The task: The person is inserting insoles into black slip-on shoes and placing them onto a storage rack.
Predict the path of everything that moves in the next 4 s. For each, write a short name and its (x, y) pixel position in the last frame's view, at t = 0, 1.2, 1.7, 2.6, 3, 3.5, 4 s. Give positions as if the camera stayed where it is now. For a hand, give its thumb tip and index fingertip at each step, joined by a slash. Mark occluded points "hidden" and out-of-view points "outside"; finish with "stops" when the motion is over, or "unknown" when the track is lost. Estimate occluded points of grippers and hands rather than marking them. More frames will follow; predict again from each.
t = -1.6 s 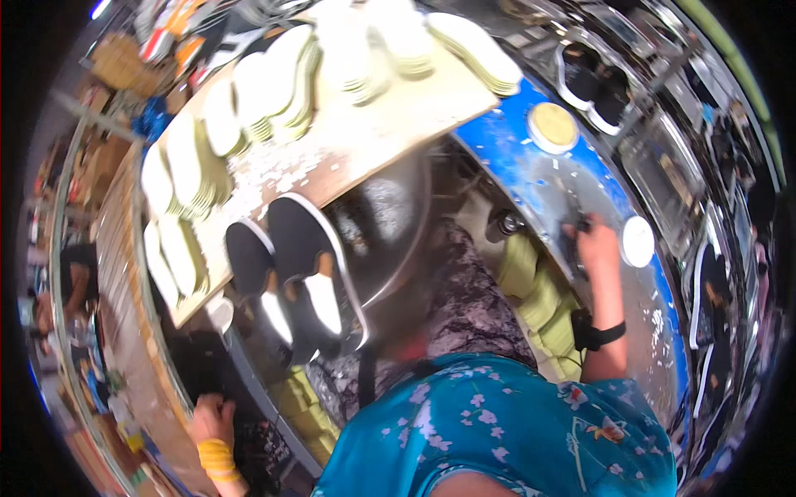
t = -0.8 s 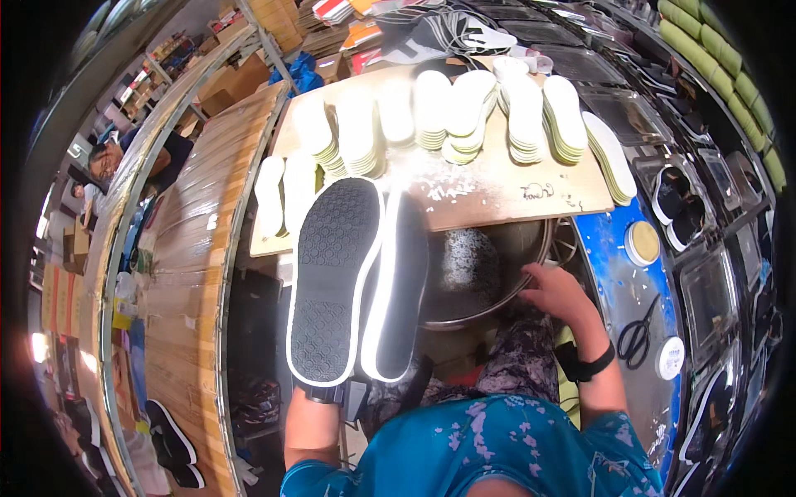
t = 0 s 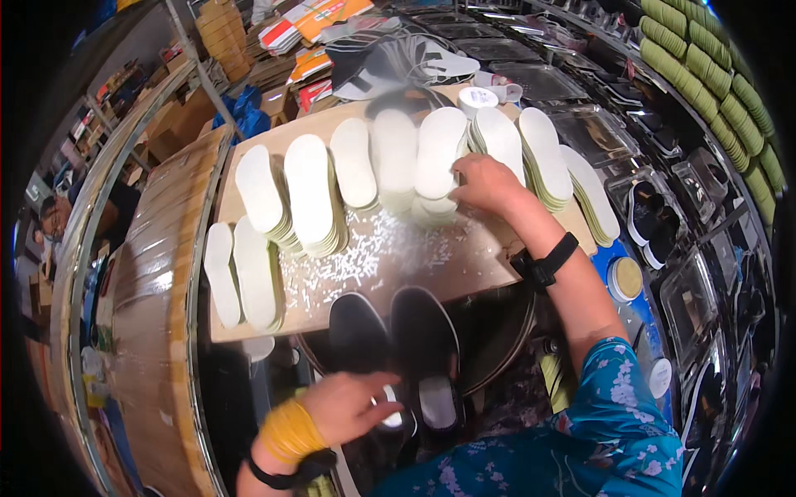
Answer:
white and green insole: (440, 152) (448, 147) (424, 138) (390, 445) (392, 422) (373, 383) (384, 376)
white and green insole: (500, 143) (497, 148) (537, 153) (456, 444) (452, 407) (452, 383) (436, 370)
left hand: (396, 406)/(397, 378) (449, 203)/(442, 183) (428, 153)/(420, 144) (404, 480)/(412, 455) (410, 453)/(415, 436) (365, 416)/(364, 408) (419, 389)/(401, 392)
right hand: (460, 190)/(463, 177) (492, 205)/(496, 203) (548, 166)/(537, 147) (486, 468)/(463, 466) (468, 422)/(466, 419) (447, 425)/(452, 416) (434, 417)/(435, 413)

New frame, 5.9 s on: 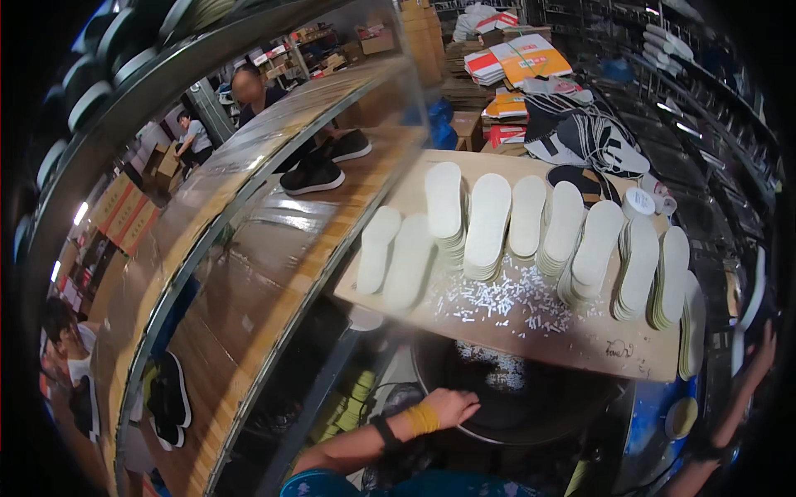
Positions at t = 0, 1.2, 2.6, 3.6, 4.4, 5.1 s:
black scissors: hidden outside (481, 390) (636, 495) stops
pair of black slip-on shoes: hidden (474, 375) (400, 401) (429, 375) (477, 374) (475, 375)
left hand: (474, 403)/(471, 399) (473, 387)/(459, 390) (389, 394)/(410, 386) (440, 379)/(467, 372) (450, 415)/(461, 397) (458, 231)/(449, 212)

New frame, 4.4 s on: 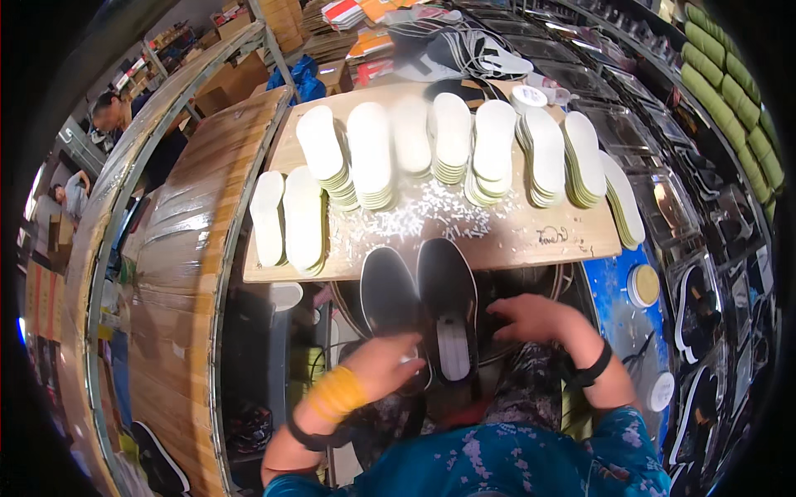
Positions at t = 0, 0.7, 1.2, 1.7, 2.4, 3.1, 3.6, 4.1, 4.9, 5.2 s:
pair of black slip-on shoes: (420, 311) (419, 313) (419, 313) (419, 313) (419, 313) (414, 308) (420, 302) (423, 293) (308, 313) hidden
white and green insole: (320, 142) (322, 137) (259, 123) (333, 388) (404, 366) (387, 325) (395, 310) (402, 296) hidden hidden
white and green insole: (369, 147) (368, 144) (408, 109) (529, 341) (458, 360) (443, 323) (448, 324) (448, 318) (295, 284) hidden
left hand: (418, 364)/(419, 341) (343, 172)/(326, 157) (238, 153)/(236, 147) (270, 400)/(275, 395) (399, 404)/(411, 379) (401, 361)/(398, 355) (417, 360)/(418, 354) (409, 335)/(410, 318) outside/(205, 469) unknown
right hand: (496, 336)/(487, 310) (380, 187)/(384, 179) (479, 127)/(458, 104) (615, 323)/(603, 314) (476, 401)/(461, 392) (461, 369)/(458, 361) (455, 367)/(457, 362) (448, 356)/(451, 350) (516, 318)/(515, 307) (424, 342)/(421, 327)

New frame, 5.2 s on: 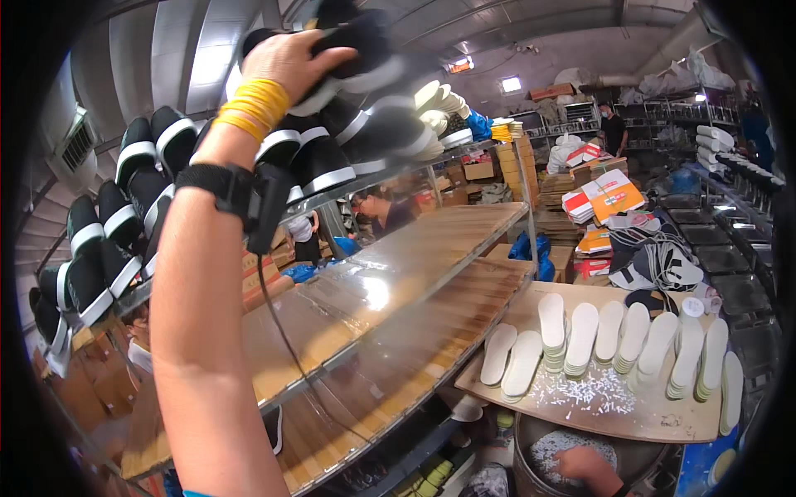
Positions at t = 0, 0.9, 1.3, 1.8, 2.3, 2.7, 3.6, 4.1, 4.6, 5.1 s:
pair of black slip-on shoes: (333, 56) (284, 93) (286, 94) (288, 95) (289, 97) (289, 97) hidden hidden hidden hidden
pair of black slip-on shoes: hidden hidden hidden hidden hidden (594, 436) (571, 445) (526, 453) (530, 469) (534, 484)
left hand: (349, 52)/(319, 47) (267, 81)/(254, 71) (588, 272)/(599, 257) (574, 496)/(578, 489) (591, 485)/(599, 476) (577, 440)/(554, 418) (563, 457)/(554, 458) (534, 467)/(543, 459) unknown
right hand: (556, 471)/(559, 463) (530, 484)/(531, 481) (581, 458)/(583, 454) unknown

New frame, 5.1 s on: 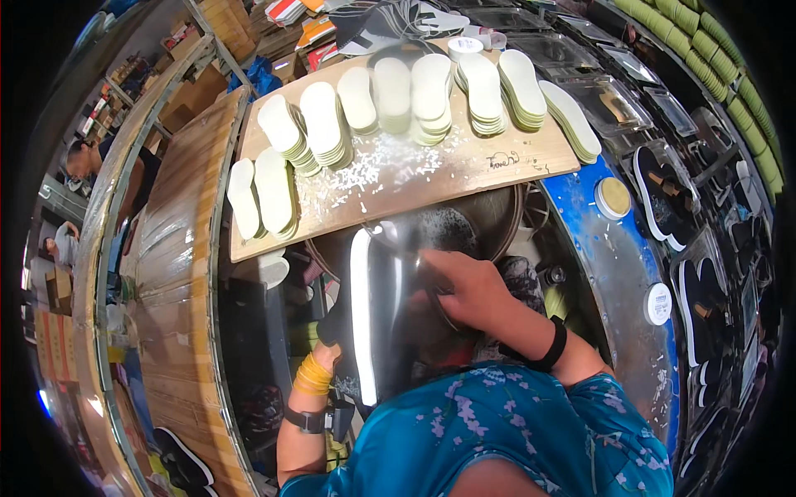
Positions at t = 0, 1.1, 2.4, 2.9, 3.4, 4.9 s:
black scissors: (429, 280) (626, 284) stops
pair of black slip-on shoes: (379, 317) (395, 263) (393, 268) (393, 268) (393, 268) (397, 252)
white and green insole: (357, 98) (357, 98) (357, 98) (351, 93) (351, 93) (364, 272)
white and green insole: (392, 87) (392, 87) (392, 87) (387, 84) (379, 86) (418, 276)
left hand: (327, 303)/(348, 289) (377, 284)/(376, 271) (430, 126)/(433, 107) (367, 141)/(358, 116) (336, 90)/(332, 93) (377, 306)/(376, 299)
right hand: (421, 298)/(424, 258) (453, 277)/(450, 229) (475, 124)/(476, 110) (393, 121)/(392, 114) (398, 88)/(394, 87) (436, 309)/(423, 305)

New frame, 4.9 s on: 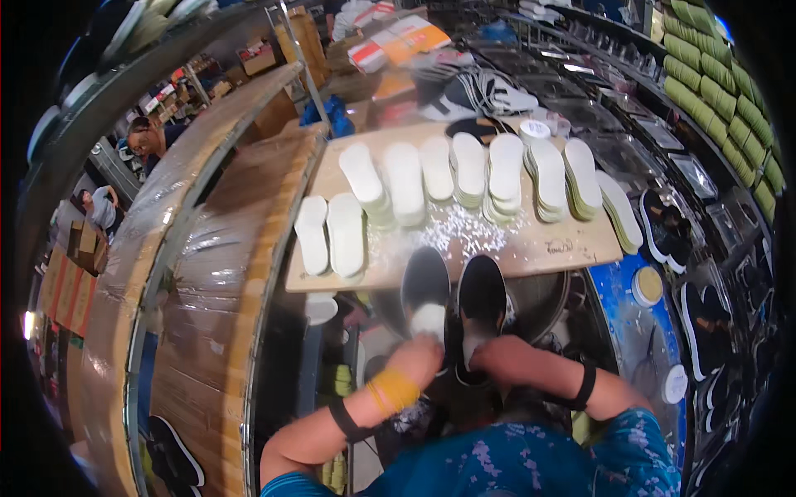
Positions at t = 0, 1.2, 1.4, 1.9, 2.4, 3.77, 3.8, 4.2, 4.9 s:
pair of black slip-on shoes: (454, 313) (458, 296) (462, 296) (449, 299) (262, 174) hidden hidden (277, 170) (277, 170)
pair of black slip-on shoes: (665, 230) (665, 230) (665, 230) (665, 230) (665, 230) (673, 177) (667, 188) (458, 302) (454, 301)
white and green insole: (427, 326) (429, 295) (427, 295) (420, 297) hidden hidden hidden hidden hidden
white and green insole: (478, 338) (466, 322) (466, 328) (465, 348) (264, 177) hidden hidden hidden hidden
left hand: (432, 359)/(431, 352) (448, 327)/(443, 323) (457, 317)/(454, 323) (446, 320)/(444, 317) (239, 164)/(230, 170) (474, 339)/(469, 330) (476, 336)/(471, 323) (433, 334)/(403, 313) (455, 316)/(441, 324)
right hand: (487, 370)/(476, 365) (470, 361)/(467, 359) (468, 365)/(469, 363) (497, 336)/(491, 327) (497, 310)/(493, 301) (660, 228)/(663, 230) (645, 251)/(651, 251) (459, 381)/(460, 371) (641, 369)/(652, 365)

